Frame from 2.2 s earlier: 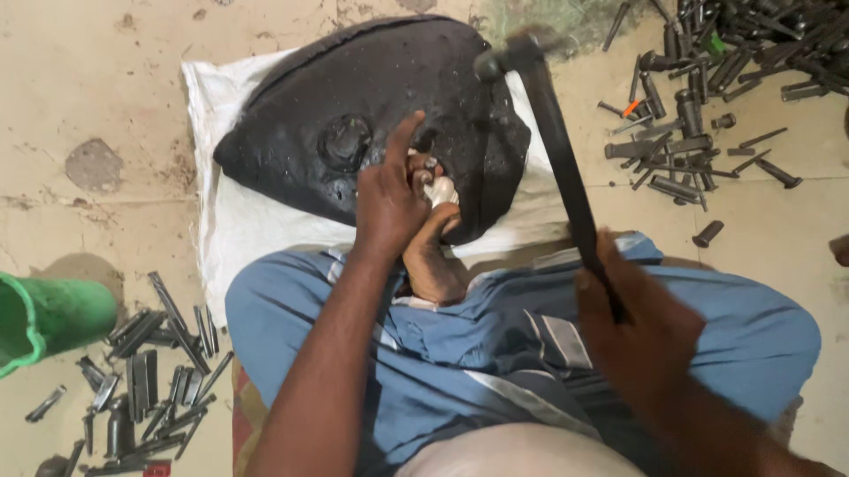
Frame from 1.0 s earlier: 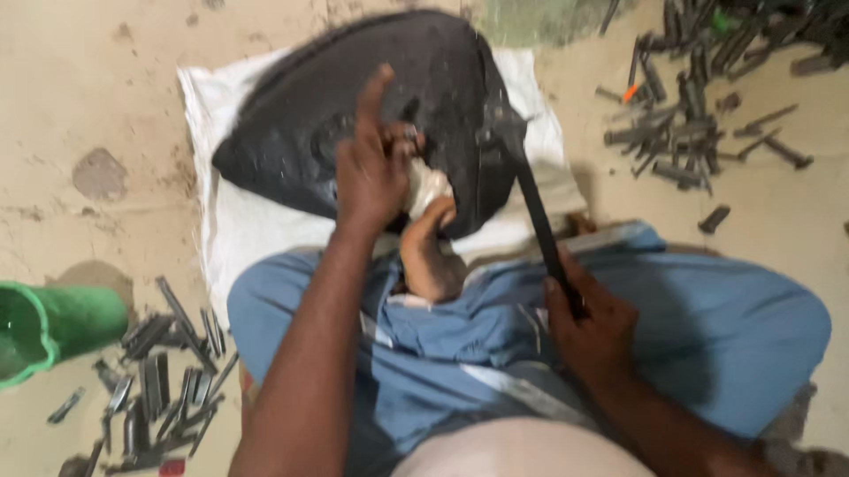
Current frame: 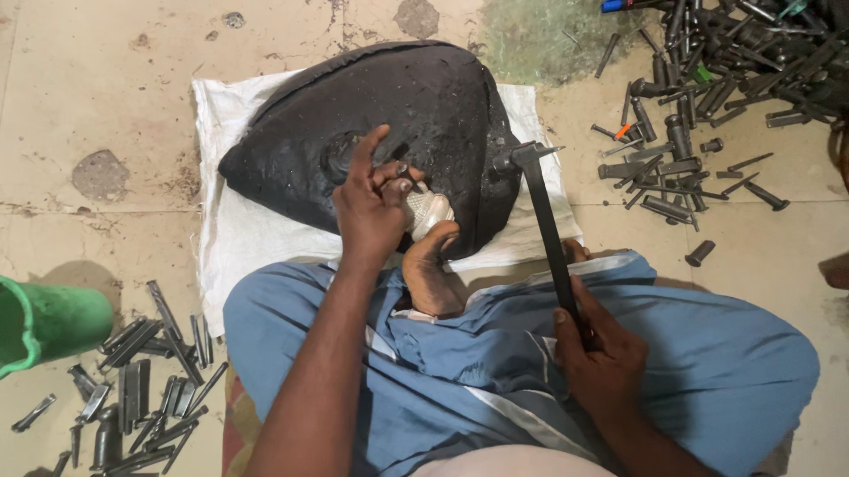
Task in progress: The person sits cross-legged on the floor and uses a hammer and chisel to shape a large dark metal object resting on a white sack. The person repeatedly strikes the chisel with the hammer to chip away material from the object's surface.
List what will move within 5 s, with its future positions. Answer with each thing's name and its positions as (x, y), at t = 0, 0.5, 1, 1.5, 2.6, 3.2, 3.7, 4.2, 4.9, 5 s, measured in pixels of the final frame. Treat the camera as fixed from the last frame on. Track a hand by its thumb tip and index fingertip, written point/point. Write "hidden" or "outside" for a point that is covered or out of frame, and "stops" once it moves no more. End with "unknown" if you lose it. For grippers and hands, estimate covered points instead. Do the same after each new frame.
long-handled black hammer: (549, 236) (534, 212) (525, 177) (544, 151) (508, 250) (530, 239) (534, 241) (547, 227) (546, 208) (538, 207)
small steel chisel: (403, 174) (422, 178) (421, 176) (421, 181) (438, 188) (388, 118) (366, 156) (408, 186) (427, 187) (425, 186)
left hand: (401, 180)/(385, 128) (415, 189)/(402, 132) (411, 184)/(402, 128) (408, 187)/(400, 129) (456, 229)/(439, 140) (385, 137)/(363, 72) (365, 169)/(352, 125) (404, 190)/(411, 167) (476, 211)/(420, 159) (477, 212)/(414, 154)
right hand: (559, 318)/(573, 281) (571, 286)/(575, 238) (584, 255)/(581, 212) (602, 246)/(601, 202) (538, 319)/(550, 286) (547, 303)/(557, 270) (548, 308)/(556, 274) (568, 305)/(576, 263) (602, 283)/(604, 233) (597, 282)/(599, 230)

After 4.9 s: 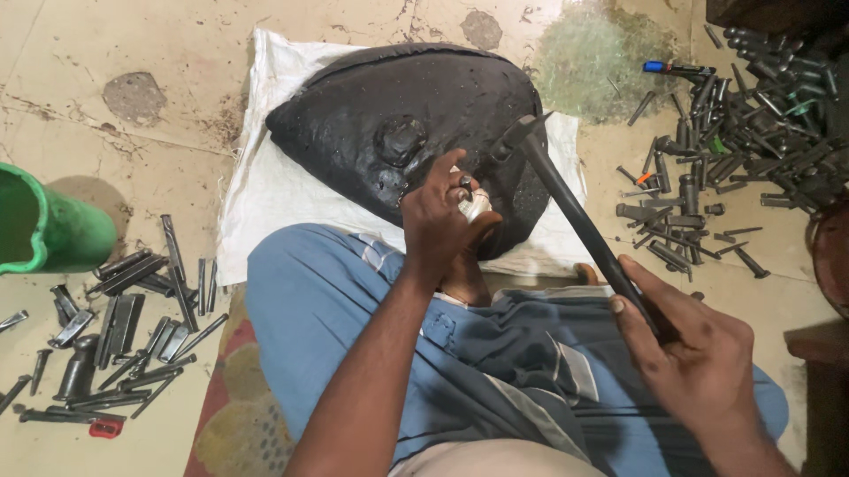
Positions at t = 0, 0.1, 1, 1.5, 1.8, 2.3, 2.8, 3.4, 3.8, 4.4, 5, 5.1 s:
long-handled black hammer: (581, 225) (575, 222) (583, 206) (553, 236) (599, 230) (568, 219) (726, 152) (525, 228) (531, 244) (537, 260) (560, 250) (570, 240)
small steel chisel: (464, 184) (464, 183) (464, 185) (466, 189) (460, 176) (460, 177) (460, 178) (461, 182) (465, 189) (475, 193) (443, 162) (444, 162)
left hand: (505, 217)/(465, 156) (508, 218)/(462, 150) (508, 219)/(456, 145) (500, 220)/(462, 144) (452, 181)/(439, 123) (446, 183)/(449, 128) (448, 185)/(452, 133) (447, 186)/(450, 131) (457, 200)/(462, 138) (477, 226)/(482, 140) (437, 168)/(441, 108) (434, 164)/(440, 110)
right hand: (620, 304)/(632, 257) (617, 301)/(629, 253) (627, 282)/(638, 239) (584, 316)/(590, 282) (602, 307)/(624, 266) (594, 291)/(606, 250) (689, 273)/(687, 257) (572, 299)/(577, 261) (551, 317)/(561, 282) (540, 327)/(558, 298) (553, 321)/(577, 290) (562, 313)/(585, 276)

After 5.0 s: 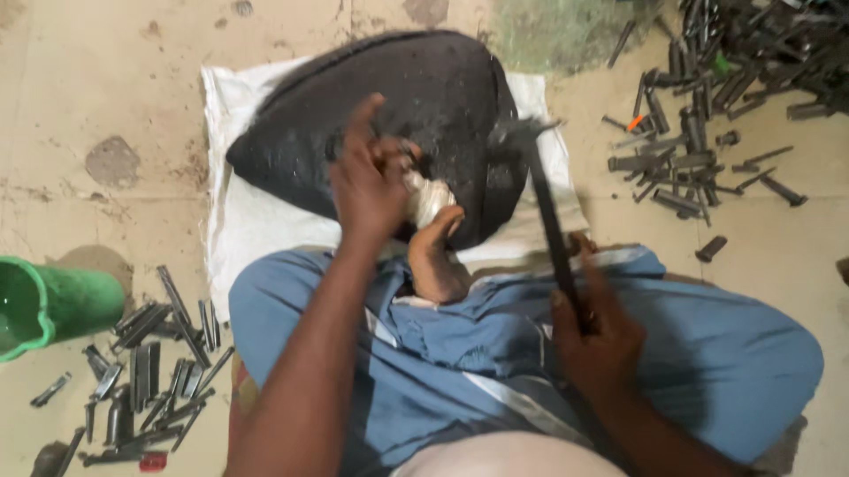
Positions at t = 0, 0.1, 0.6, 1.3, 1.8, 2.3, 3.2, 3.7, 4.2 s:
long-handled black hammer: (548, 219) (557, 205) (535, 184) (531, 152) (534, 123) (526, 178) (516, 235) (535, 195) (497, 181)
small steel chisel: (405, 154) (407, 154) (422, 162) (423, 162) (423, 163) (427, 166) (425, 164) stops
left hand: (402, 161)/(387, 99) (398, 157)/(388, 101) (412, 167)/(405, 119) (418, 168)/(403, 118) (411, 170)/(403, 115) (418, 171)/(409, 112) (448, 201)/(451, 114) (417, 165)/(409, 116) (411, 167)/(405, 120)
right hand: (554, 295)/(573, 257) (560, 285)/(580, 241) (581, 258)/(579, 209) (595, 216)/(581, 176) (586, 214)/(586, 154) (575, 244)/(573, 198) (537, 304)/(547, 268) (568, 264)/(570, 218) (547, 251)/(533, 197)

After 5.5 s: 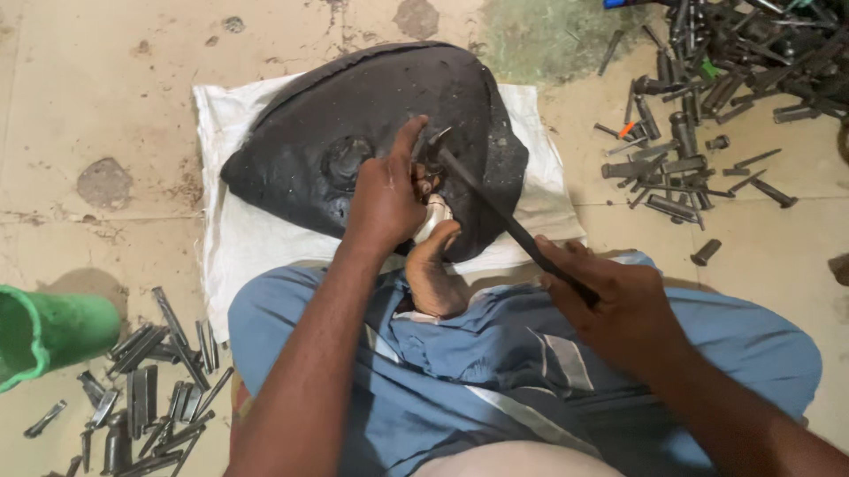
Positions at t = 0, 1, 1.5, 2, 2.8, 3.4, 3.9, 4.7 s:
long-handled black hammer: (504, 219) (517, 248) (509, 269) (520, 263) (557, 241) (542, 217) (528, 197) (523, 223)
small steel chisel: (428, 176) (389, 174) (373, 173) (379, 126) (435, 181) (439, 170) (439, 173) (439, 184)
left hand: (419, 185)/(419, 115) (433, 199)/(453, 123) (355, 161)/(324, 113) (379, 130)/(364, 86) (431, 188)/(434, 156) (431, 179)/(437, 138) (432, 177)/(433, 138) (445, 190)/(434, 143)
right hand: (556, 284)/(550, 238) (537, 307)/(543, 270) (527, 312)/(524, 280) (539, 311)/(534, 279) (579, 311)/(585, 274) (586, 288)/(586, 241) (584, 279)/(580, 234) (569, 288)/(567, 248)

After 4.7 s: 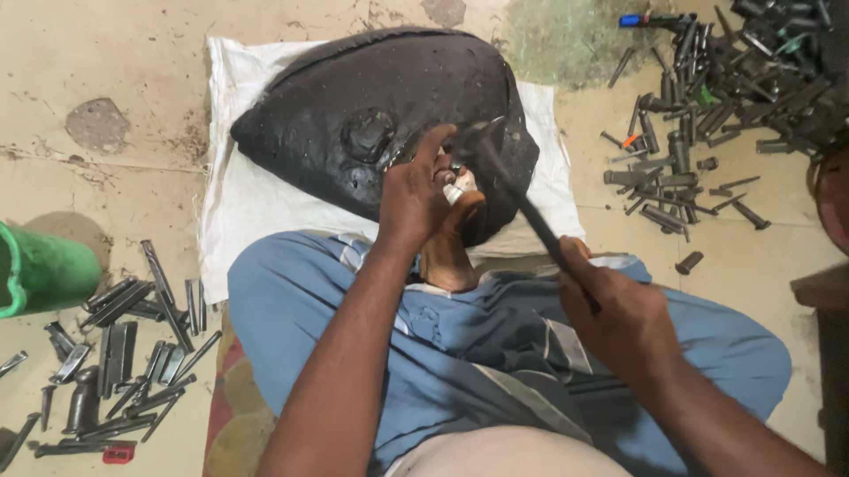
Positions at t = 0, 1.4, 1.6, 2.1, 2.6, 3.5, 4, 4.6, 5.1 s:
long-handled black hammer: (531, 216) (558, 215) (561, 190) (566, 168) (549, 220) (511, 202) (571, 182) (644, 134) (571, 160)
small steel chisel: (448, 171) (445, 158) (445, 161) (445, 162) (436, 160) (441, 166) (436, 156) (439, 165) (443, 167)
left hand: (453, 178)/(450, 129) (436, 166)/(438, 113) (435, 165)/(439, 114) (429, 169)/(439, 116) (426, 170)/(427, 120) (430, 170)/(440, 121) (424, 164)/(423, 108) (425, 167)/(436, 113) (432, 173)/(442, 112)
right hand: (569, 282)/(572, 244) (572, 286)/(585, 241) (587, 272)/(601, 226) (573, 255)/(573, 215) (571, 290)/(584, 244) (546, 270)/(539, 222) (588, 258)/(600, 215) (651, 238)/(665, 199) (579, 254)/(589, 211)

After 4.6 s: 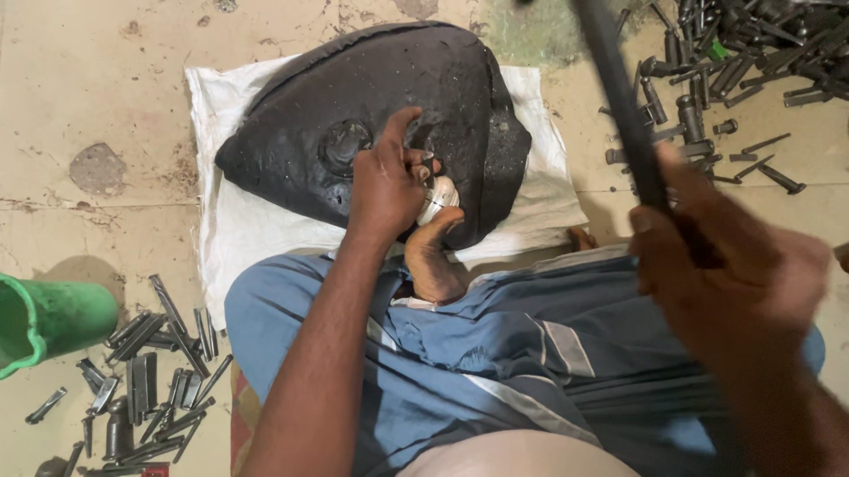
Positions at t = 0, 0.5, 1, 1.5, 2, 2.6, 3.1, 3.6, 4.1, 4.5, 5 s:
long-handled black hammer: (629, 113) (560, 146) (529, 221) (538, 222) (540, 218) (551, 211) (570, 154) (506, 231) (527, 229) (515, 236) (529, 237)
small steel chisel: (428, 163) (432, 165) (444, 168) (422, 147) (406, 173) (420, 170) (421, 171) (429, 177) (432, 179) (440, 184) (415, 173)
left hand: (415, 167)/(418, 110) (422, 172)/(422, 108) (453, 207)/(444, 112) (408, 142)/(394, 74) (399, 177)/(385, 122) (409, 175)/(409, 118) (409, 179)/(403, 111) (430, 187)/(417, 115) (450, 208)/(427, 117) (444, 216)/(446, 127) (412, 179)/(398, 97)
right hand: (647, 226)/(657, 182) (578, 246)/(585, 198) (547, 280)/(552, 238) (549, 281)/(559, 242) (553, 281)/(560, 240) (566, 278)/(577, 231) (596, 249)/(610, 203) (546, 281)/(549, 242) (540, 289)/(545, 248) (534, 296)/(543, 260) (539, 286)/(548, 251)

